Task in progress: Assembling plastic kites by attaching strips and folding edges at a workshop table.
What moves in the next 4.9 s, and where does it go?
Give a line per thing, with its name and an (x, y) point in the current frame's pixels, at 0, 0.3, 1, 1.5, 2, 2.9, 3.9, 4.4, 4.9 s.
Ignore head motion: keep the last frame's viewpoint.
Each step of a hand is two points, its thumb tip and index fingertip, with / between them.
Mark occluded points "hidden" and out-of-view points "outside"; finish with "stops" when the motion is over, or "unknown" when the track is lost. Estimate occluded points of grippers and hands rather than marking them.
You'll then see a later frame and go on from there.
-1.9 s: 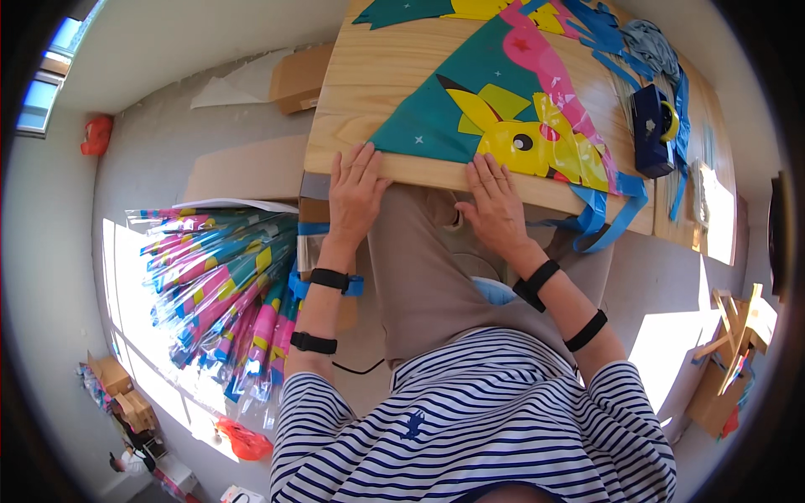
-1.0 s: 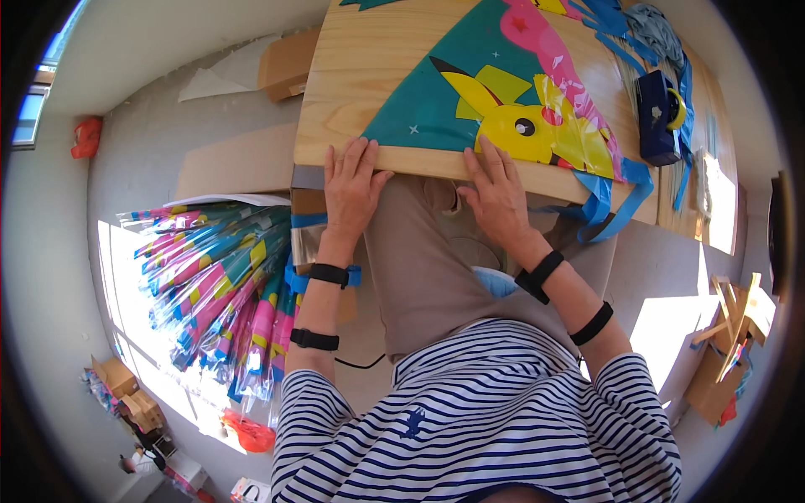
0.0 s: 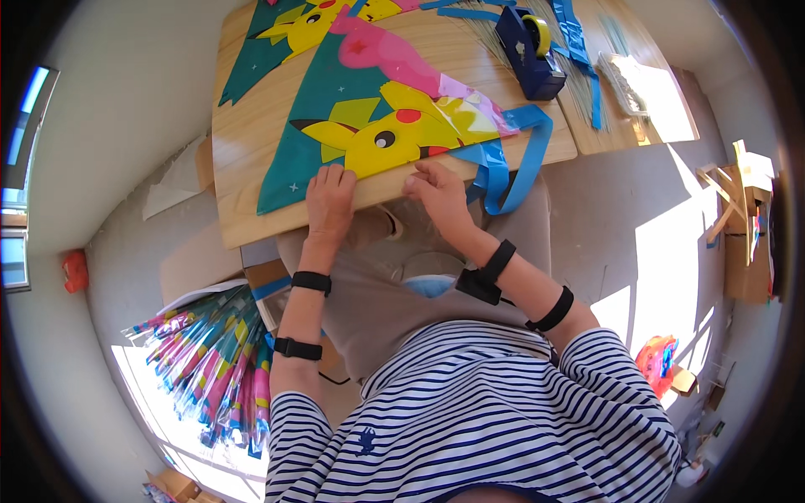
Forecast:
teal and pink Pikachu kite: (362, 113) (365, 112) (360, 106) (364, 109) (353, 116) (354, 125) stops
long blue plastic tail strip: (513, 176) (513, 176) (518, 130) (619, 104) (639, 88) (600, 97) stops
left hand: (349, 185)/(351, 179) (341, 184)/(342, 177) (353, 173)/(360, 150) (350, 174)/(362, 153) (352, 178)/(358, 155) (320, 197)/(319, 191) (253, 209)/(255, 212) (258, 211)/(256, 215) (260, 213)/(256, 217)
right hand: (407, 180)/(414, 169) (426, 133)/(421, 139) (487, 94)/(477, 89) (683, 88)/(674, 87) (722, 46)/(707, 39) (365, 175)/(363, 169) (358, 182)/(357, 181) (320, 222)/(305, 202) (326, 233)/(306, 206)

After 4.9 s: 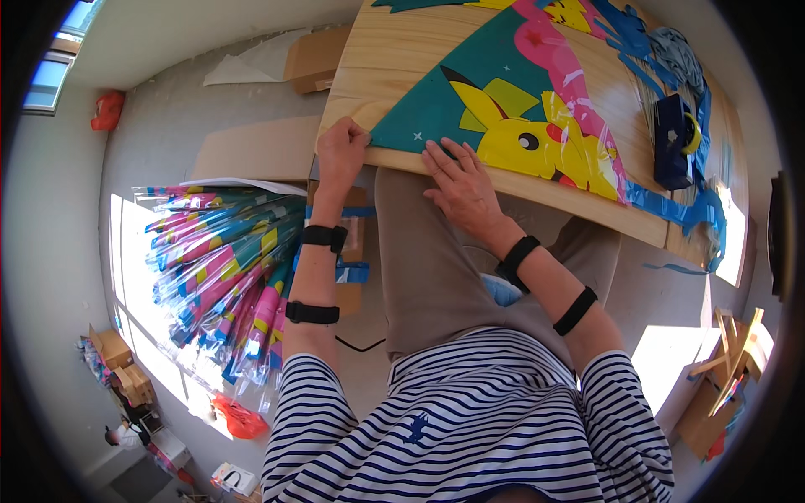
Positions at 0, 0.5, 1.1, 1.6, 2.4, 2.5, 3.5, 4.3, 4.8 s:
teal and pink Pikachu kite: (516, 111) (516, 112) (513, 111) (508, 109) (551, 122) (552, 122) (602, 144) (595, 129) (598, 132)
left hand: (364, 135)/(358, 137) (366, 138)/(358, 137) (371, 163)/(378, 148) (373, 171)/(380, 149) (448, 175)/(458, 145) (458, 181)/(470, 150) (520, 193)/(537, 173) (512, 200)/(533, 176) (515, 200)/(536, 175)
right hand: (432, 193)/(429, 156) (423, 192)/(422, 153) (425, 193)/(421, 155) (427, 193)/(422, 156) (489, 204)/(508, 160) (489, 205)/(509, 161) (555, 206)/(577, 178) (689, 196)/(690, 202) (731, 219)/(727, 212)

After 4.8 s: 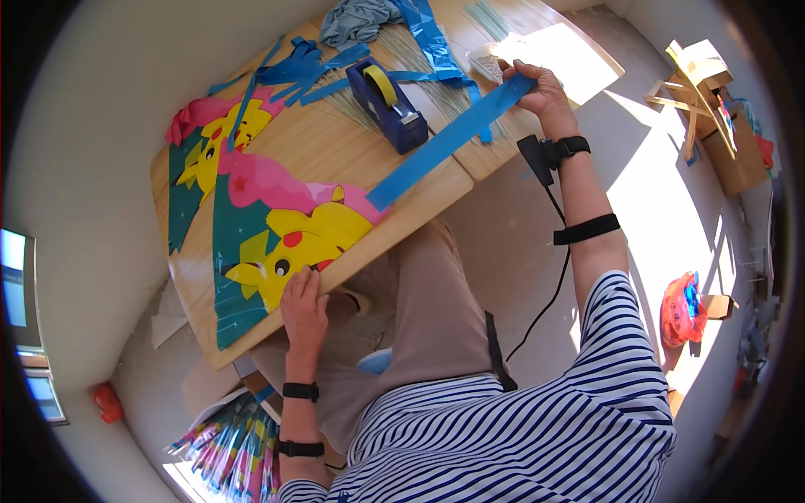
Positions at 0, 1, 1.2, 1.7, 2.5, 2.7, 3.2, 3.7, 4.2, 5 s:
teal and pink Pikachu kite: (274, 233) (230, 250) (230, 250) (230, 250) (256, 238) (258, 239) (257, 252) (267, 249) stops
long blue plastic tail strip: (472, 122) (258, 127) (266, 213) (273, 261) (282, 256) (247, 294) (244, 308) (278, 290) stops
left hand: (324, 300)/(316, 274) (325, 247)/(302, 228) (262, 245)/(260, 231) (251, 257)/(255, 242) (232, 268)/(236, 255) (195, 297)/(193, 290) (162, 357)/(161, 345) (168, 397)/(163, 392) (224, 313)/(222, 311) (242, 326)/(230, 319)
right hand: (515, 59)/(509, 58) (217, 196)/(229, 189) (223, 300)/(218, 286) (316, 213)/(320, 207) (396, 197)/(393, 189) (398, 195)/(396, 189) (403, 197)/(404, 190) (411, 192)/(407, 184) stops

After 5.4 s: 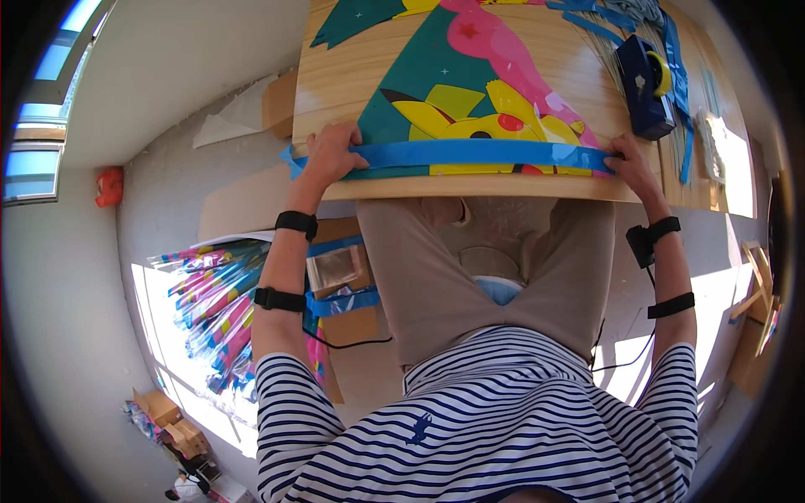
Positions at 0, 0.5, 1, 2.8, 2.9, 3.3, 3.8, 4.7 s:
long blue plastic tail strip: (447, 152) (463, 150) (461, 160) (462, 160) (462, 160) (468, 160) (485, 160) (484, 161)
left hand: (363, 163)/(351, 149) (346, 160)/(339, 153) (353, 175)/(342, 162) (361, 167)/(352, 161) (362, 167)/(352, 161) (364, 166)/(354, 160) (356, 167)/(349, 162) (356, 165)/(348, 161)

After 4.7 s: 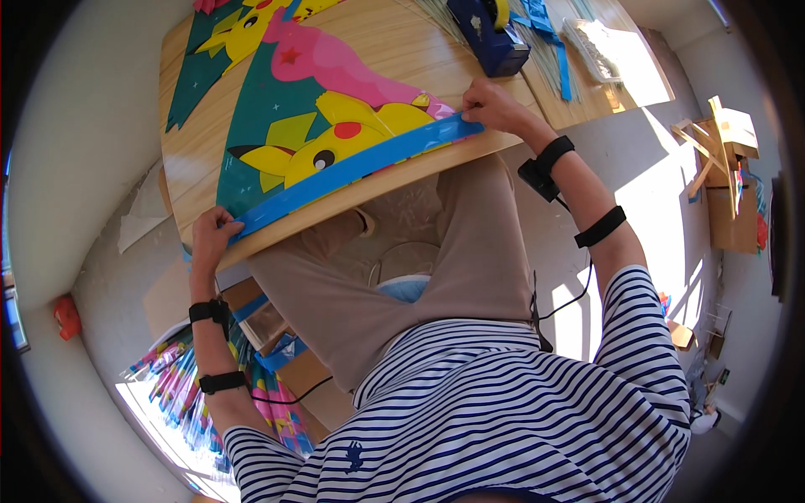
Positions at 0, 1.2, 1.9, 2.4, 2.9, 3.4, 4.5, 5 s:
long blue plastic tail strip: (342, 174) (307, 188) (313, 184) (321, 180) (332, 177) (337, 176) (288, 200) (281, 203)
left hand: (237, 226)/(229, 226) (246, 221)/(235, 221) (298, 231)/(291, 197) (285, 239)/(287, 199) (284, 242)/(285, 200) (284, 244)/(285, 202) (262, 235)/(244, 208) (201, 269)/(224, 250)
right hand: (466, 117)/(469, 112) (318, 241)/(296, 196) (322, 239)/(297, 192) (348, 218)/(342, 159) (402, 186)/(417, 123) (445, 173)/(465, 112) (330, 242)/(301, 194) (337, 240)/(301, 195)

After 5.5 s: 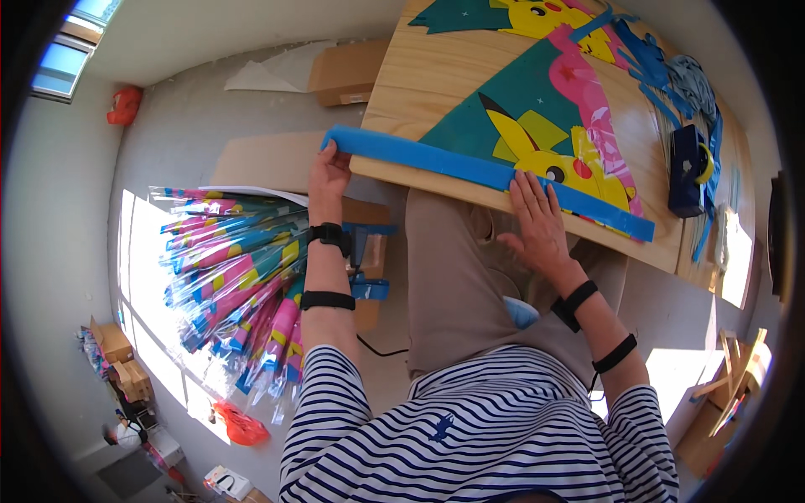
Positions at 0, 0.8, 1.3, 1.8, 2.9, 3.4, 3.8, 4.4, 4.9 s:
long blue plastic tail strip: (468, 169) (462, 169) (462, 168) (462, 167) (586, 198) stops
left hand: (331, 141)/(332, 137) (322, 134)/(317, 129) (318, 136)/(311, 133) (309, 122)/(298, 120) (484, 178)/(489, 170) (487, 175)/(490, 173) (485, 171)/(486, 164) stops

